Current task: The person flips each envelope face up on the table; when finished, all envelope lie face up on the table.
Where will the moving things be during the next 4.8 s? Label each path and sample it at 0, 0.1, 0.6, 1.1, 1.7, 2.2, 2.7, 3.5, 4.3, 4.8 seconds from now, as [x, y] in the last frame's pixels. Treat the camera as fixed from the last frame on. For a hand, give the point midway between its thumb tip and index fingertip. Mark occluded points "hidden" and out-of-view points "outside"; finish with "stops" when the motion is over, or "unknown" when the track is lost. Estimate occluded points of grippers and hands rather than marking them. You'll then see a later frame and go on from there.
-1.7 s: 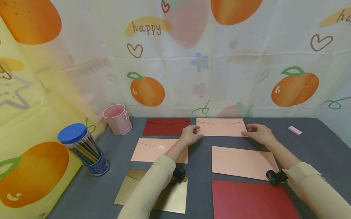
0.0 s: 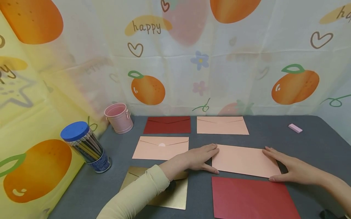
pale pink envelope: [245, 161] [244, 160] [245, 160] [246, 156] [248, 150] [239, 148] [231, 146] [225, 149] stops
left hand: [215, 160] [215, 160] [215, 161] [216, 157] [212, 149] [206, 144] [199, 138] [194, 142] [197, 148] [197, 149]
right hand: [261, 163] [261, 163] [261, 163] [262, 160] [262, 155] [260, 151] [253, 146] [245, 145] stops

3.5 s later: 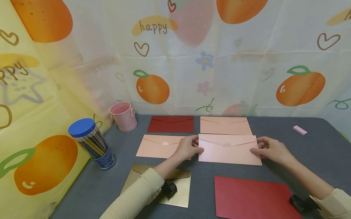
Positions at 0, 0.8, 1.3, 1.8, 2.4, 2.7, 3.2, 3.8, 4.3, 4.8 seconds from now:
large red envelope: [256, 199] [256, 199] [256, 199] [256, 199] [256, 199] [256, 199] [256, 200] [256, 198] [256, 187] [248, 180]
left hand: [198, 142] [200, 147] [201, 149] [201, 146] [220, 184] [223, 200] [223, 200] [223, 201] [219, 188] [212, 166]
right hand: [248, 145] [249, 147] [248, 147] [251, 147] [257, 170] [261, 194] [263, 203] [264, 200] [268, 190] [261, 177]

